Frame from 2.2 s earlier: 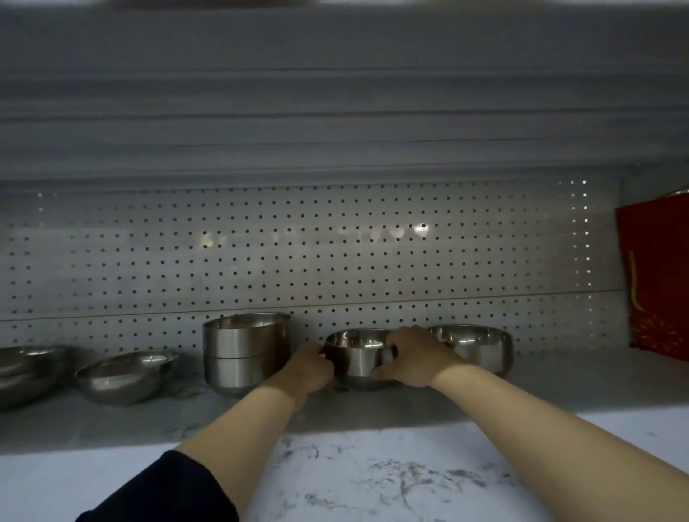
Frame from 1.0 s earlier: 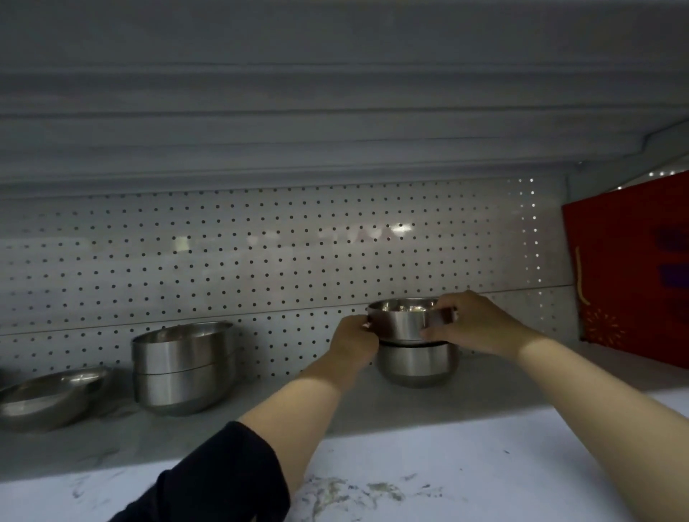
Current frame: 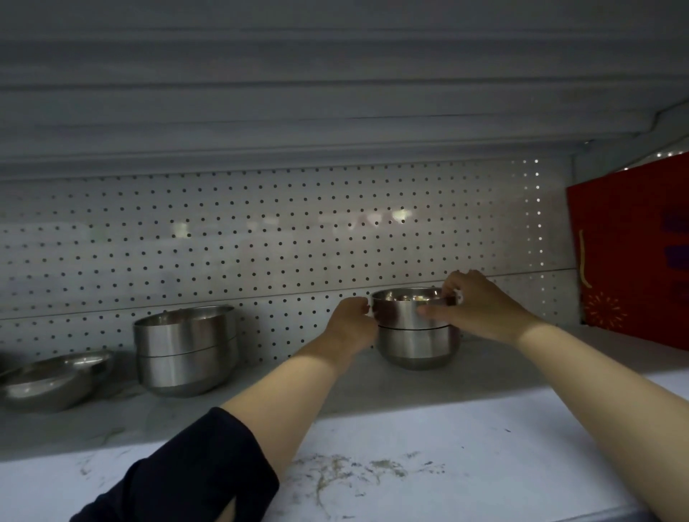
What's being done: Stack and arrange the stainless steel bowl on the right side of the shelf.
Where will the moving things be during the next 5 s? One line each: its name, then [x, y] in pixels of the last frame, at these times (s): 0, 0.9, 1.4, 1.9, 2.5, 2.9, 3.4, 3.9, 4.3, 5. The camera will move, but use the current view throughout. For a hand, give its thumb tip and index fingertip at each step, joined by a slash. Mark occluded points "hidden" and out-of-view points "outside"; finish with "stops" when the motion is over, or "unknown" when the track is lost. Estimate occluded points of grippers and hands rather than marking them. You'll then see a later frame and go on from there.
pair of straight-sided steel bowls: [186, 350] [191, 350] [194, 350] [211, 317] [413, 245] [413, 264] [413, 274] stops
left hand: [366, 327]/[380, 312] [155, 364]/[167, 355] [158, 378]/[167, 360] [173, 367]/[183, 327] [378, 270]/[379, 256] [375, 280]/[382, 266] [374, 303]/[380, 282] [270, 320]/[287, 294] outside outside
right hand: [418, 308]/[441, 302] [176, 358]/[204, 318] [178, 370]/[204, 325] [204, 336]/[221, 290] [429, 260]/[433, 214] [429, 275]/[435, 237] [424, 284]/[435, 231] [348, 244]/[370, 202] outside outside

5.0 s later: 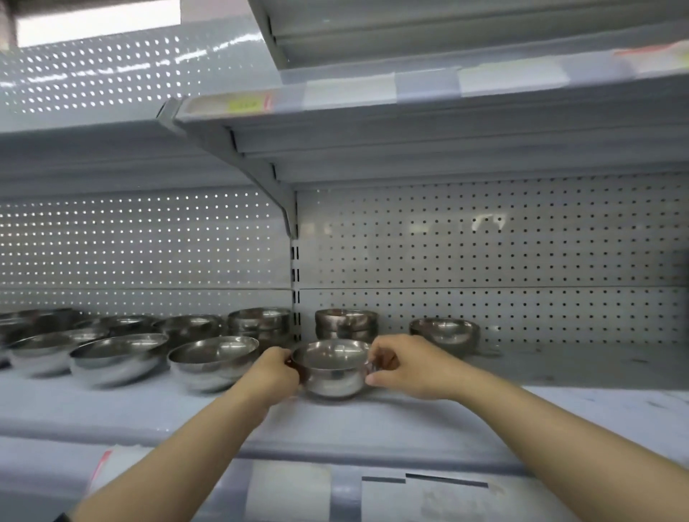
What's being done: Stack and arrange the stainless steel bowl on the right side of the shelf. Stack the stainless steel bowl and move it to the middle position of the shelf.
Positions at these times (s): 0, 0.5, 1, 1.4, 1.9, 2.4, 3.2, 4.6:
rounded steel bowl: [333, 368] [432, 290] [442, 317] [441, 321] [442, 320] [440, 321] [447, 321] [455, 321]
left hand: [291, 383]/[308, 378] [410, 288]/[412, 294] [408, 322]/[417, 323] [408, 328]/[415, 329] [408, 326]/[414, 324] [416, 332]/[416, 326] [420, 342]/[425, 345] [324, 344]/[325, 335]
right hand: [362, 380]/[364, 367] [451, 291]/[459, 288] [458, 323]/[470, 321] [459, 325]/[473, 322] [461, 322]/[474, 323] [459, 318]/[460, 326] [462, 338]/[467, 324] [348, 325]/[357, 324]

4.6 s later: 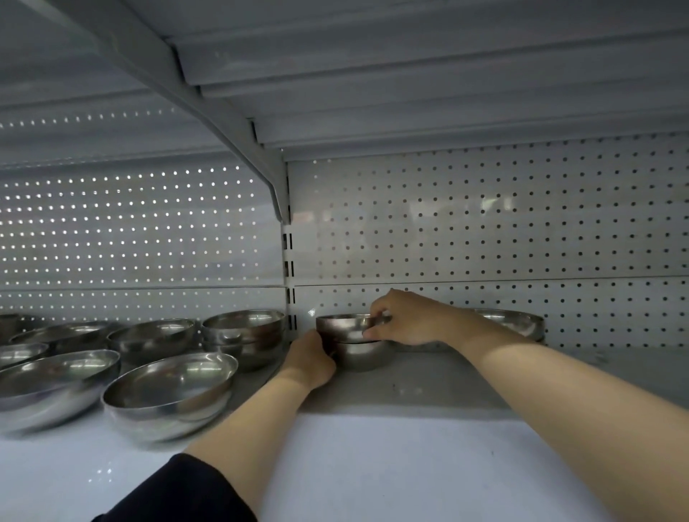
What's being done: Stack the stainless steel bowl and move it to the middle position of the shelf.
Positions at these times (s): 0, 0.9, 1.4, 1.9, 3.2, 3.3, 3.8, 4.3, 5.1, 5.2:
pair of rounded steel bowls: [353, 340] [355, 339] [372, 309] [483, 285] [489, 303] stops
left hand: [328, 356]/[328, 343] [325, 359]/[329, 351] [341, 324]/[344, 317] [448, 290]/[451, 296] [435, 323]/[448, 304] [437, 323]/[449, 307] [458, 334]/[464, 314] [453, 332]/[462, 311] [483, 362]/[468, 325] [479, 359]/[465, 325]
right hand: [358, 334]/[370, 331] [363, 354]/[375, 335] [385, 327]/[391, 312] [504, 299]/[508, 282] [511, 316]/[517, 302] [510, 316]/[514, 301] [512, 328]/[513, 298] [512, 333]/[511, 298] [505, 305]/[513, 296] [504, 305]/[512, 297]

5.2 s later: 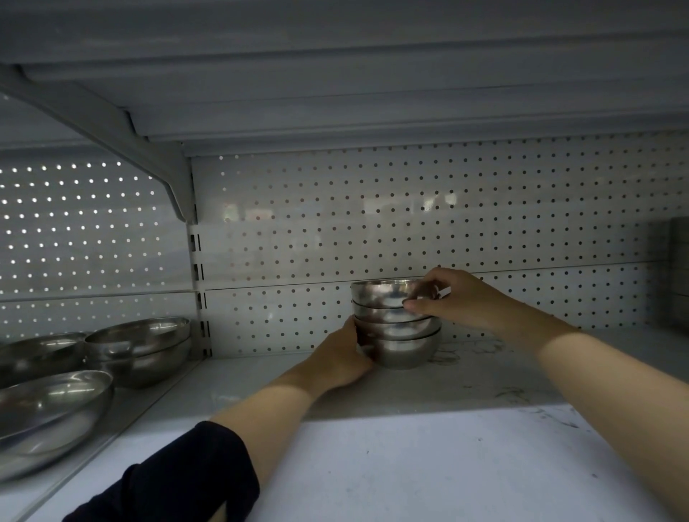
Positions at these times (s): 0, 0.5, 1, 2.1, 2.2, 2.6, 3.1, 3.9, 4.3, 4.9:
rounded steel bowl: [50, 421] [50, 421] [50, 421] [50, 421] [50, 421] [50, 421] [67, 362] [149, 318] stops
pair of rounded steel bowls: [139, 351] [139, 351] [139, 351] [139, 351] [139, 351] [139, 351] [139, 351] [139, 351] [139, 351] [129, 362]
left hand: [385, 356]/[376, 322] [381, 356]/[373, 322] [381, 354]/[374, 320] [315, 334]/[320, 299] [266, 334]/[274, 296] outside outside [79, 341]/[116, 324] [79, 356]/[112, 338] [100, 370]/[118, 353]
right hand: [401, 303]/[412, 293] [398, 309]/[411, 294] [397, 309]/[410, 293] [388, 281]/[401, 260] [360, 276]/[367, 256] [83, 429]/[77, 375] outside/[47, 384] [129, 328]/[144, 315] [133, 335]/[152, 315] [118, 350]/[144, 315]

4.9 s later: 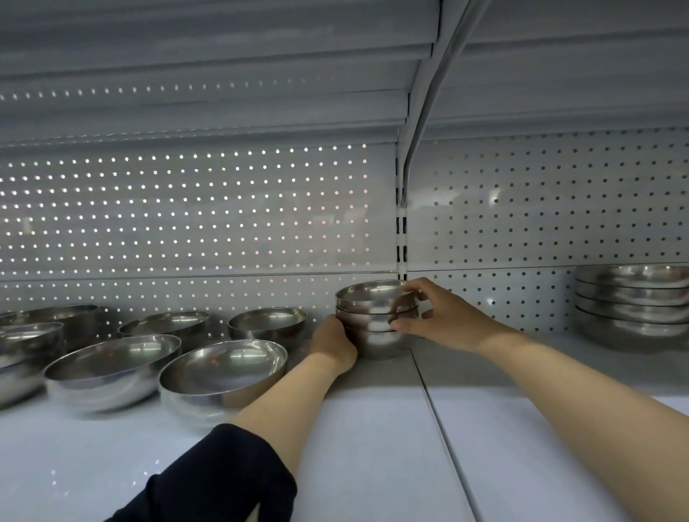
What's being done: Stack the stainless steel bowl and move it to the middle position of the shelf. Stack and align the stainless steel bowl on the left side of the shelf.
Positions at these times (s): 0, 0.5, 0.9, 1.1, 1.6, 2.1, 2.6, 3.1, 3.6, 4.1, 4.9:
rounded steel bowl: [376, 298] [376, 298] [383, 297] [396, 284] [502, 261] [512, 292] stops
pair of rounded steel bowls: [377, 335] [377, 335] [383, 334] [397, 320] [506, 299] [516, 328] stops
rounded steel bowl: [221, 380] [221, 380] [221, 380] [221, 380] [221, 380] [221, 380] [221, 380] [221, 380] [220, 308] [251, 294] [239, 314]
left hand: [339, 341]/[338, 327] [338, 340]/[340, 330] [342, 335]/[347, 331] [357, 332]/[363, 328] [467, 305]/[460, 297] [474, 331]/[468, 324] [444, 289]/[448, 256] [105, 383]/[126, 388] [181, 324]/[201, 324] [227, 301]/[233, 301] [216, 314]/[218, 312]
right hand: [389, 322]/[395, 291] [387, 317]/[396, 296] [392, 339]/[401, 286] [409, 324]/[415, 282] [522, 299]/[526, 263] [535, 331]/[541, 295] [514, 289]/[513, 236] [247, 429]/[235, 367] [242, 334]/[260, 326] [266, 308]/[275, 301] [270, 326]/[283, 319]

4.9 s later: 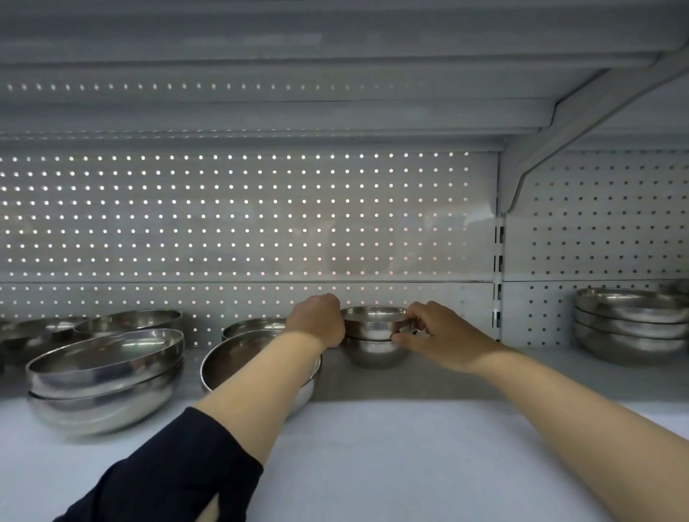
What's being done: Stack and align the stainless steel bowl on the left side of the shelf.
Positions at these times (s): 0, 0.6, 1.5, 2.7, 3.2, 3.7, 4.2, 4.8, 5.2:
rounded steel bowl: [376, 323] [372, 326] [372, 326] [372, 326] [399, 319] [537, 317] [524, 328] [479, 322] [479, 322]
rounded steel bowl: [376, 353] [376, 353] [376, 353] [376, 353] [388, 344] [519, 343] [516, 351] [479, 346] [479, 346]
rounded steel bowl: [239, 366] [239, 366] [355, 255] [376, 307] [386, 297] [517, 296] [516, 306] [479, 303] [479, 303]
pair of rounded steel bowls: [105, 380] [105, 380] [105, 380] [105, 380] [105, 380] [105, 380] [105, 380] [105, 380] [143, 375]
left hand: [323, 322]/[327, 321] [294, 289]/[295, 276] [309, 269]/[315, 274] [324, 342]/[338, 342] [346, 338]/[351, 343] [482, 335]/[485, 333] [448, 330]/[447, 318] outside/[12, 338] [21, 445]/[71, 419]
right hand: [391, 336]/[400, 329] [361, 322]/[360, 303] [381, 250]/[383, 254] [390, 320]/[400, 304] [408, 339]/[420, 284] [548, 343]/[550, 285] [546, 342]/[551, 291] [217, 408]/[205, 355] [139, 418]/[149, 378]

